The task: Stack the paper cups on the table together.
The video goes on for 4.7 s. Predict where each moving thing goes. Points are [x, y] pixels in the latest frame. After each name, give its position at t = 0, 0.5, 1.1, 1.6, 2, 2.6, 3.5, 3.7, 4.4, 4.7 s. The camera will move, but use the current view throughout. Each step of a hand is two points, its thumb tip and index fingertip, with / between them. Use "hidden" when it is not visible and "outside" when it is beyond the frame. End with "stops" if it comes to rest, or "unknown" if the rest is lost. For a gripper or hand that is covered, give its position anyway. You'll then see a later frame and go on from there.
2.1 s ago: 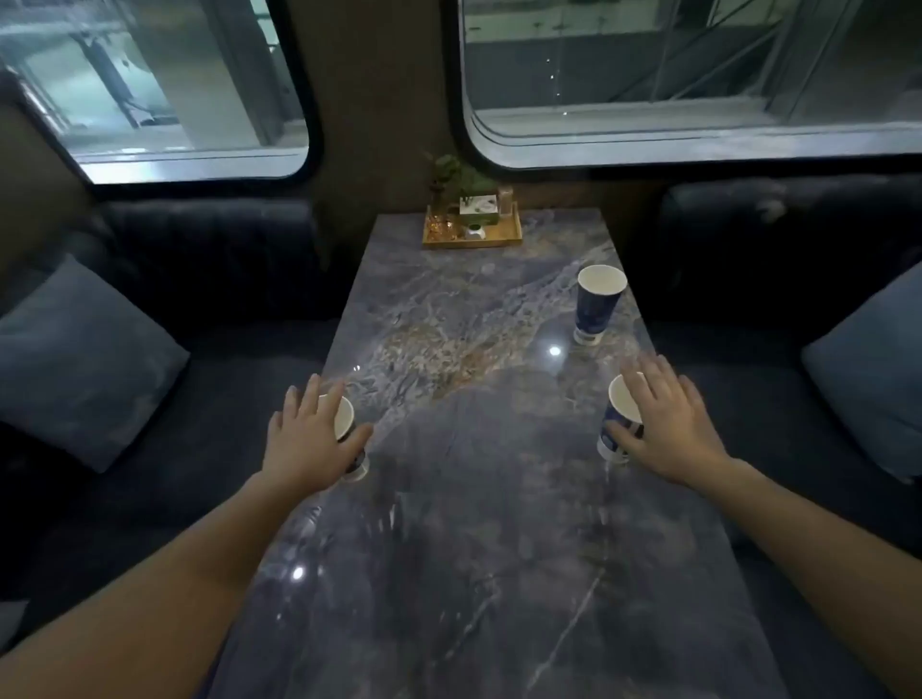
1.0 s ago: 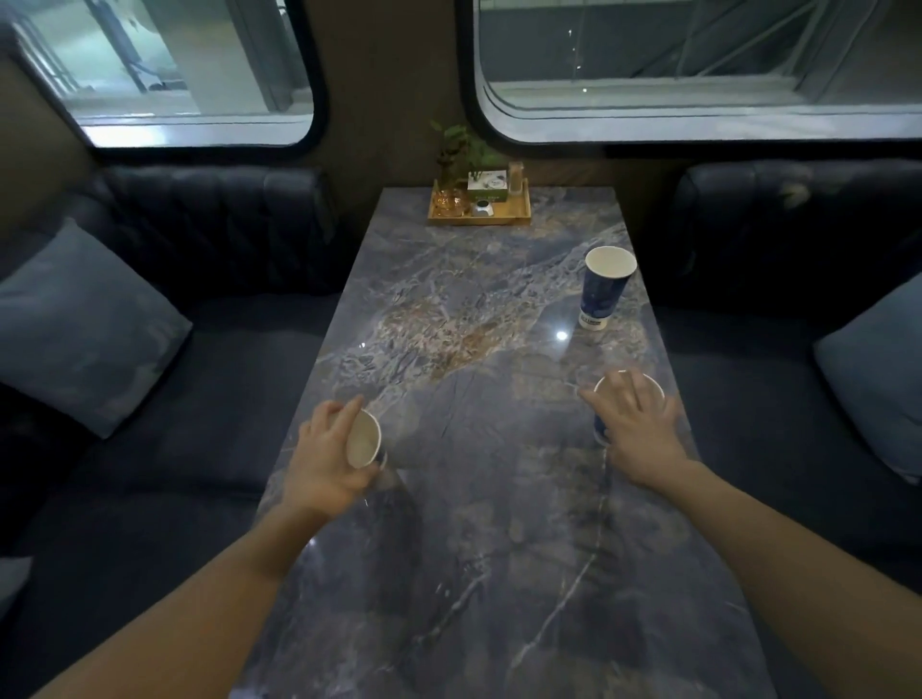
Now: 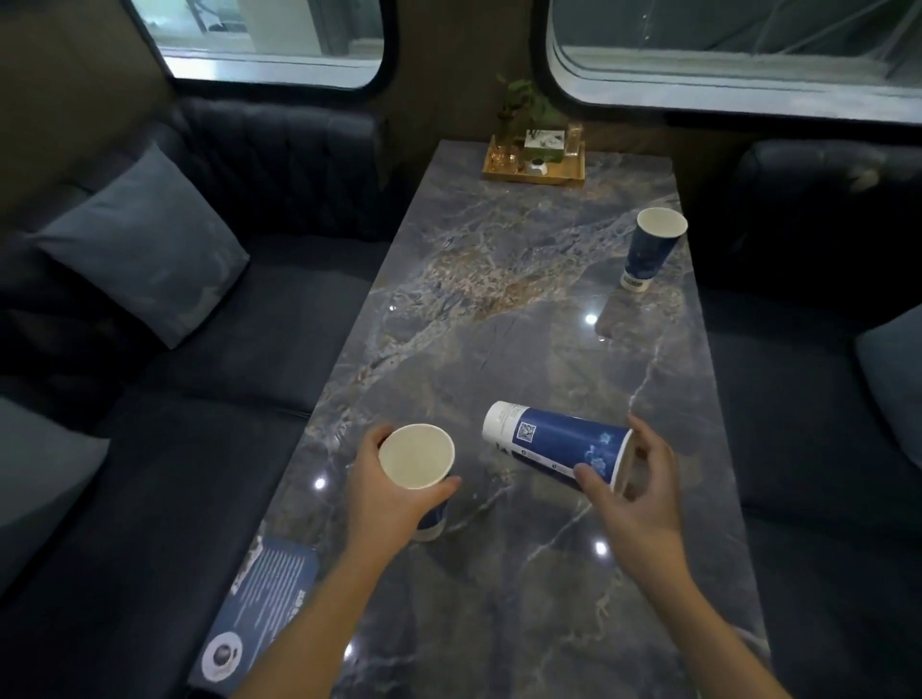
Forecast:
blue paper cup: [419, 480] [413, 546] [386, 619] [423, 621] [459, 596] [490, 588] [575, 440] [590, 395] [583, 360] [567, 366]
blue paper cup: [559, 444] [523, 503] [497, 547] [506, 569] [503, 581] [534, 571] [594, 418] [607, 372] [589, 330] [571, 337]
left hand: [460, 484]/[401, 426] [461, 564]/[412, 485] [459, 609]/[442, 517] [512, 660]/[483, 546] [524, 677]/[500, 543] [533, 662]/[523, 529] [612, 463]/[590, 393] [630, 417]/[605, 354] [617, 361]/[585, 323] [602, 367]/[571, 334]
right hand: [579, 469]/[623, 417] [569, 537]/[601, 459] [533, 561]/[548, 466] [501, 590]/[511, 510] [478, 620]/[491, 524] [512, 599]/[526, 514] [655, 368]/[619, 366] [671, 341]/[643, 341] [657, 246]/[660, 231] [667, 248]/[666, 253]

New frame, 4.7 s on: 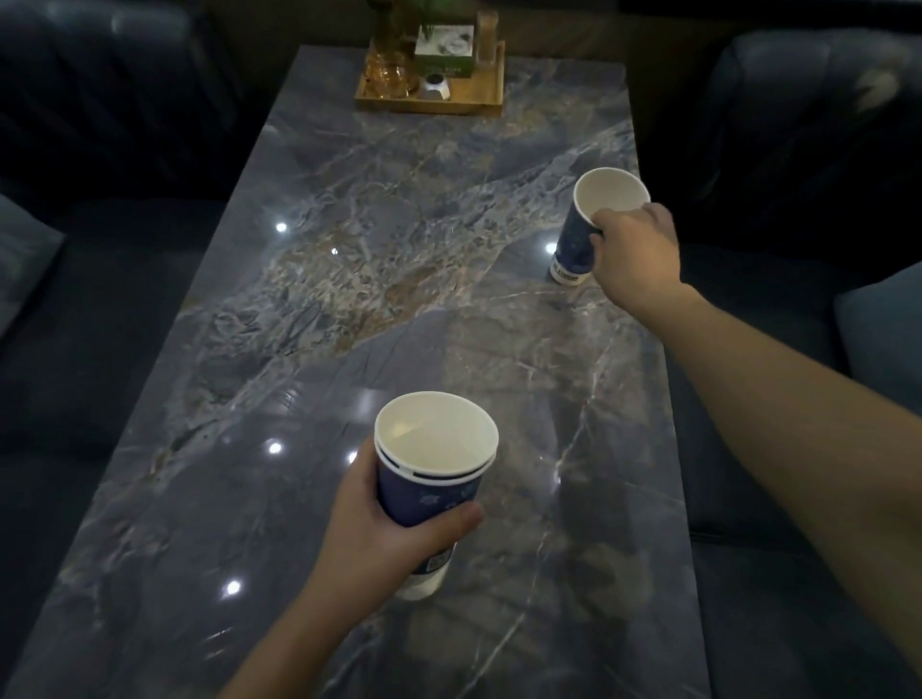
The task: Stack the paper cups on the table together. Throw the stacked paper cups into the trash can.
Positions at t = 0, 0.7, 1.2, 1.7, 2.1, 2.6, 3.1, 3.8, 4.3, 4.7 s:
blue paper cup: [428, 497] [397, 531] [292, 687] outside outside outside outside outside outside outside
blue paper cup: [435, 440] [382, 489] outside outside outside outside hidden hidden hidden hidden
blue paper cup: [592, 226] [599, 256] [487, 386] outside outside outside outside outside outside outside
left hand: [476, 525]/[435, 436] [427, 593]/[381, 478] outside outside outside outside outside unknown
right hand: [606, 234]/[606, 240] [604, 274]/[608, 275] [532, 414]/[546, 439] outside outside outside outside unknown

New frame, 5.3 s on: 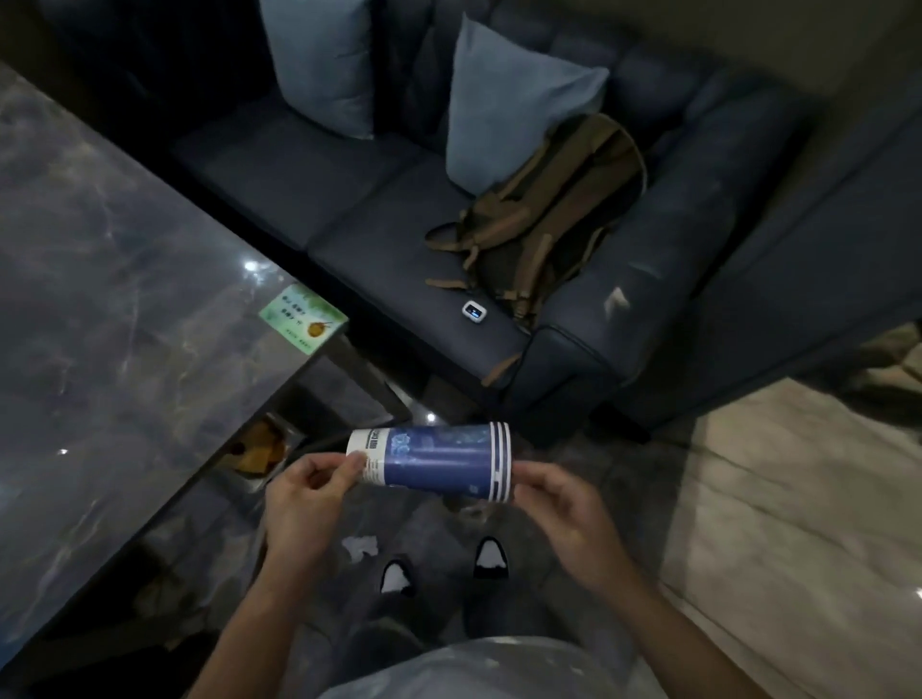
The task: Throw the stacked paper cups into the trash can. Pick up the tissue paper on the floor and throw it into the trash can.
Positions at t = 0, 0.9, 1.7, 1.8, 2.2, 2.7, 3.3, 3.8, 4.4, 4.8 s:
blue paper cup: [425, 460] [451, 484] [459, 490] [457, 489] [455, 482] [460, 479] [460, 479] [460, 479] [460, 479] hidden
blue paper cup: [449, 461] [462, 501] [471, 508] [468, 510] [465, 496] [468, 483] [468, 483] [468, 483] hidden hidden
left hand: [357, 456]/[357, 457] [413, 438]/[422, 430] [443, 453]/[445, 460] [448, 454]/[453, 467] [438, 456]/[453, 473] [432, 459]/[441, 475] [397, 499]/[406, 493] [360, 579]/[367, 587] [312, 620]/[310, 615] [317, 591]/[316, 587]
right hand: [520, 496]/[508, 475] [482, 500]/[478, 493] [465, 481]/[460, 479] [456, 479]/[450, 479] [444, 485]/[441, 480] [460, 496]/[453, 490] [454, 499]/[456, 490] [423, 545]/[424, 530] [366, 576]/[358, 557] [366, 559]/[349, 547]

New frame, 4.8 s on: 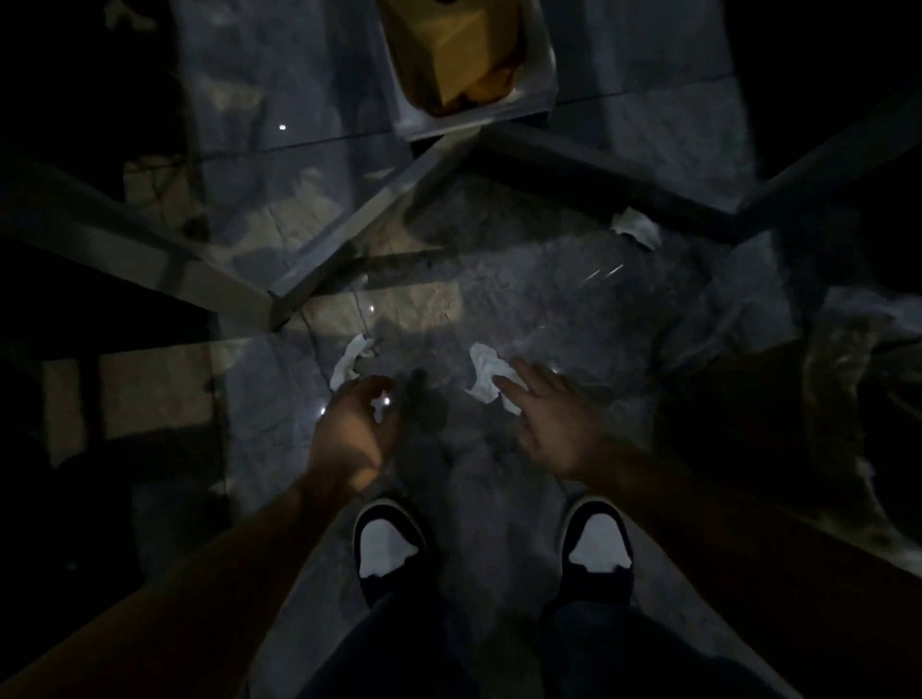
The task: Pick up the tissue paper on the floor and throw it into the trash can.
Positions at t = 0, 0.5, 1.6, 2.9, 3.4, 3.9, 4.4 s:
crumpled white tissue: [350, 360] [377, 332] [453, 287] [464, 306] [454, 305] [449, 296] [531, 236]
crumpled white tissue: [494, 376] [490, 379] hidden hidden hidden hidden [649, 244]
left hand: [401, 404]/[400, 391] [385, 355]/[376, 331] [464, 282]/[444, 291] [472, 306]/[469, 294] [454, 306]/[455, 302] [442, 291]/[452, 295] [536, 235]/[539, 232]
right hand: [516, 422]/[496, 374] [501, 414]/[466, 385] [599, 286]/[593, 272] [626, 277]/[622, 252] [613, 278]/[611, 252] [616, 273]/[617, 268] [648, 241]/[660, 244]

